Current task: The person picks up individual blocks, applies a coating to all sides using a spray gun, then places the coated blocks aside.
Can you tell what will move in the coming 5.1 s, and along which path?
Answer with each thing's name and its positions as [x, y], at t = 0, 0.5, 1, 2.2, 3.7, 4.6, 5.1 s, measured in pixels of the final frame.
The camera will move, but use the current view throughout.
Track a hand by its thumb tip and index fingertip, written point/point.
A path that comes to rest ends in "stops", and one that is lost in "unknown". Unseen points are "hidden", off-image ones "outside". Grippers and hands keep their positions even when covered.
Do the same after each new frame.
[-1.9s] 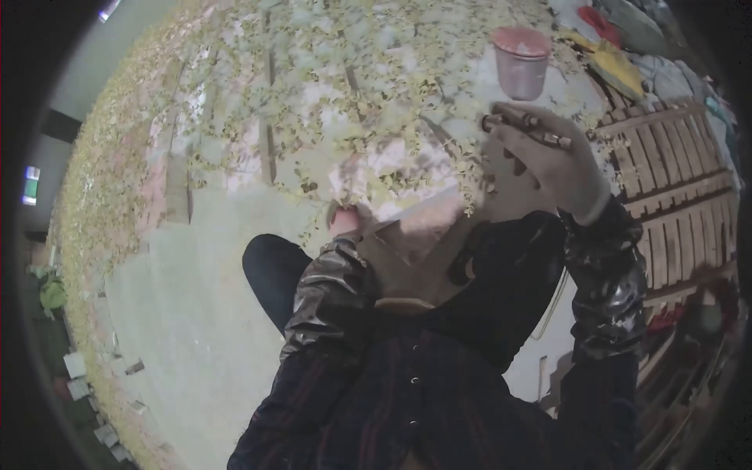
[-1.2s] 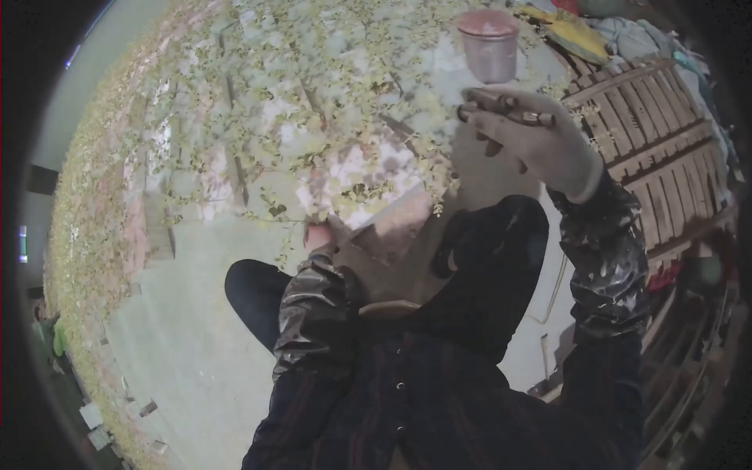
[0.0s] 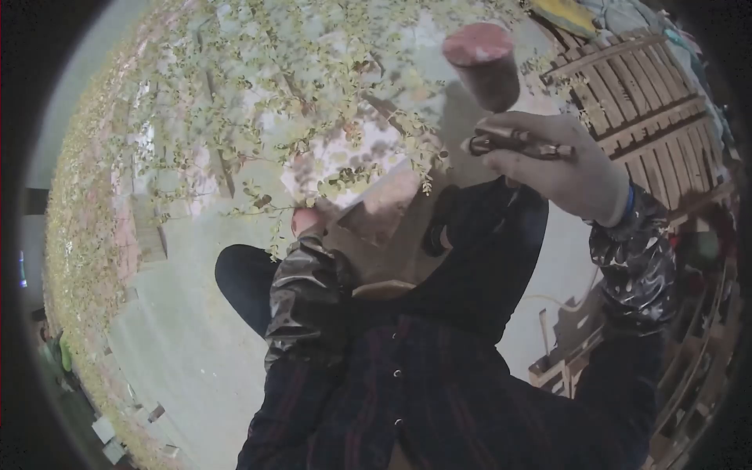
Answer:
spray gun with pink-lidded cup: [505, 132] [506, 107] [516, 127] [477, 107] [279, 137] [327, 182] [412, 161]
foam block with leafy sprigs: [347, 164] [349, 165] [347, 156] [333, 155] [351, 160] [334, 166] [304, 159]
left hand: [320, 225]/[312, 224] [316, 228]/[313, 226] [313, 209]/[310, 208] [301, 211]/[295, 209] [288, 216]/[285, 211] [307, 209]/[304, 206] [233, 247]/[226, 255]
right hand: [498, 156]/[483, 128] [488, 135]/[479, 106] [503, 169]/[489, 128] [464, 134]/[448, 87] [294, 183]/[247, 149] [340, 226]/[308, 204] [377, 185]/[362, 155]

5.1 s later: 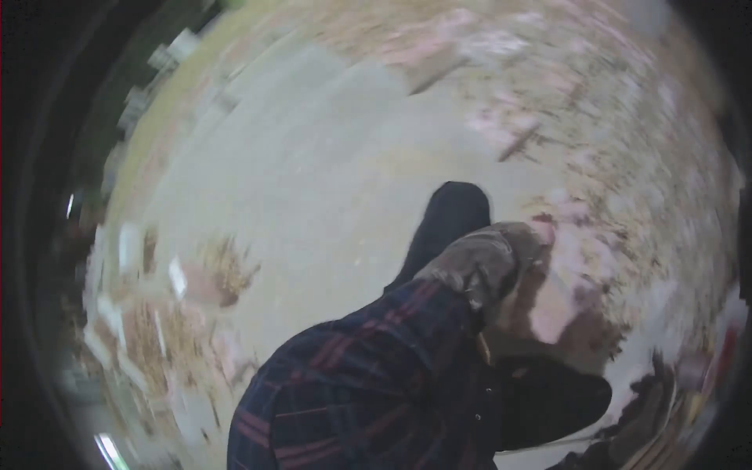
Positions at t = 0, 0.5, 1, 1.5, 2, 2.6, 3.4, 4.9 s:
spray gun with pink-lidded cup: [670, 382] [684, 317] [654, 392] [597, 439] [601, 430] [604, 427] [648, 399] [689, 361]
foam block with leafy sprigs: [632, 405] [632, 405] [632, 405] [632, 405] [632, 405] [632, 392] [610, 288] [574, 279]
left hand: [477, 183]/[467, 177] [505, 253]/[492, 251] [434, 180]/[425, 175] [647, 314]/[644, 304] [642, 377]/[648, 362] [639, 373]/[633, 373] [567, 285]/[560, 266] [514, 261]/[525, 243]
right hand: [659, 370]/[664, 352] [666, 329]/[669, 316] [647, 390]/[656, 382] [602, 430]/[599, 431] [599, 427]/[601, 421] [602, 426]/[602, 426] [646, 395]/[645, 392] [678, 359]/[687, 345]

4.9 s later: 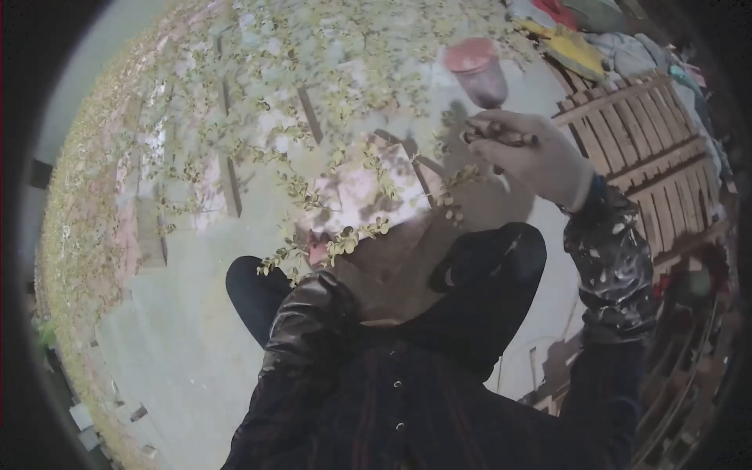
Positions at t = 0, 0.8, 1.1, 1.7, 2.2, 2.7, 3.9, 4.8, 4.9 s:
spray gun with pink-lidded cup: [493, 125] [545, 182] [545, 209] [537, 165] [525, 167] [524, 137] [423, 112] [400, 201] [395, 201]
foam block with leafy sprigs: [367, 194] [373, 195] [374, 198] [381, 191] [378, 188] [383, 185] [384, 201] [374, 202] [375, 201]
left hand: [326, 250]/[314, 233] [302, 250]/[302, 227] [322, 248]/[321, 245] [338, 250]/[329, 240] [337, 247]/[330, 242] [293, 232]/[281, 230] [336, 231]/[321, 225] [335, 235]/[326, 219] [329, 232]/[325, 219]
right hand: [475, 147]/[466, 121] [526, 201]/[522, 179] [533, 226]/[527, 205] [535, 185]/[512, 160] [506, 192]/[502, 154] [497, 166]/[499, 159] [413, 148]/[400, 137] [395, 244]/[366, 205] [389, 247]/[354, 209]

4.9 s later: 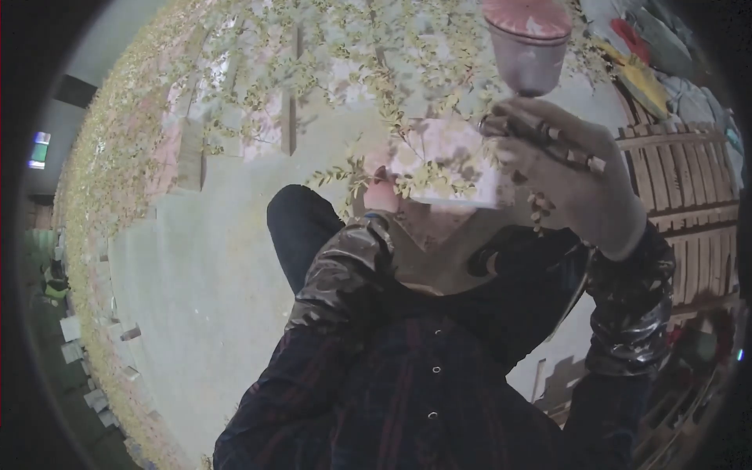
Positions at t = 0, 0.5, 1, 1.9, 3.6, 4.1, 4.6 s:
spray gun with pink-lidded cup: [529, 120] [491, 134] [517, 164] [618, 143] [444, 64] [450, 60] [491, 57]
foam block with leafy sprigs: [444, 162] [443, 165] [444, 165] [438, 147] hidden hidden hidden
foam block with leafy sprigs: [264, 125] [264, 125] [264, 125] [264, 125] [264, 125] [270, 131] [241, 103]
left hand: [387, 185]/[385, 171] [398, 175]/[394, 172] [390, 174]/[388, 172] [366, 173]/[362, 161] [277, 156]/[266, 175] [274, 162]/[268, 170] [230, 143]/[230, 140]
right hand: [507, 165]/[490, 115] [477, 173]/[478, 156] [508, 205]/[494, 143] [588, 177]/[586, 124] [441, 77]/[438, 58] [439, 69]/[447, 60] [484, 74]/[481, 49]

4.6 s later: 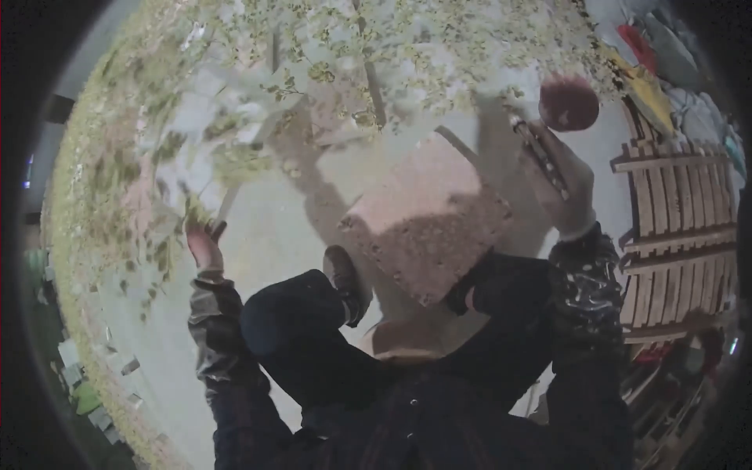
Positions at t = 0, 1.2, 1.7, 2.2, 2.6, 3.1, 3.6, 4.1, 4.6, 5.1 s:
spray gun with pink-lidded cup: [544, 139] [595, 171] [619, 209] [678, 299] [675, 271] [691, 297] [673, 416] [651, 423] [600, 438] [578, 386]
foam block with leafy sprigs: [206, 159] [413, 232] [406, 219] [404, 198] [403, 203] [421, 210] [408, 193] [407, 202] [388, 210] [384, 196]
left hand: [201, 217]/[200, 209] [368, 265]/[357, 277] [367, 258]/[348, 263] [353, 263]/[348, 255] [349, 256]/[350, 255] [361, 263]/[367, 270] [385, 283]/[356, 259] [353, 263]/[358, 268] [340, 263]/[336, 254] [339, 264]/[337, 249]
right hand: [530, 160]/[534, 126] [584, 195]/[573, 165] [591, 233]/[591, 216] [652, 320]/[668, 283] [664, 277]/[663, 273] [658, 325]/[670, 295] [640, 429]/[679, 419] [626, 434]/[652, 418] [576, 422]/outside [556, 391]/[559, 396]

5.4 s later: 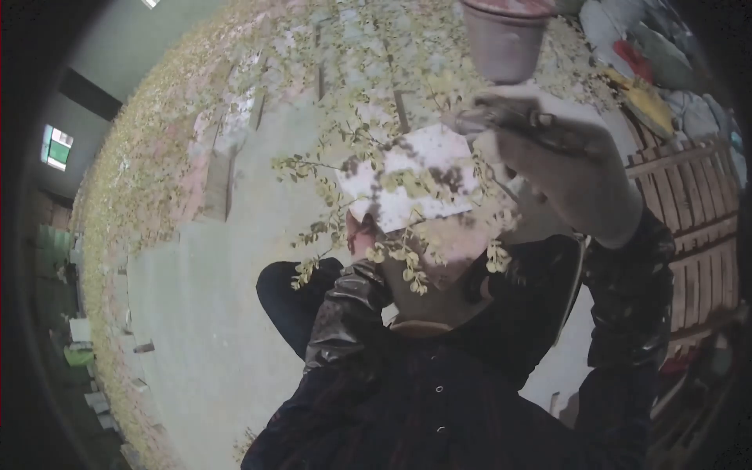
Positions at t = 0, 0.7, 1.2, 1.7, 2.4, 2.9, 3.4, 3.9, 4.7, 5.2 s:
spray gun with pink-lidded cup: [503, 108] [488, 141] [443, 128] [430, 190] [447, 181] [422, 238] [463, 277] [471, 246] [505, 239] [556, 194]
foam block with leafy sprigs: [411, 176] [422, 191] [426, 196] [415, 198] [423, 200] [406, 205] [418, 205] [407, 193] [393, 182] [334, 163]
left hand: [360, 215]/[373, 221] [372, 238]/[373, 220] [376, 222]/[375, 243] [371, 221]/[365, 224] [376, 226]/[375, 225] [376, 229]/[376, 226] [372, 239]/[370, 232] [364, 250]/[358, 227] [349, 229]/[351, 233] [293, 219]/[291, 217]
right hand: [496, 151]/[479, 133] [484, 182]/[457, 138] [455, 167]/[430, 138] [431, 222]/[399, 190] [443, 220]/[413, 187] [414, 289]/[395, 252] [461, 305]/[438, 272] [468, 278]/[446, 241] [495, 267]/[489, 224] [556, 254]/[537, 204]

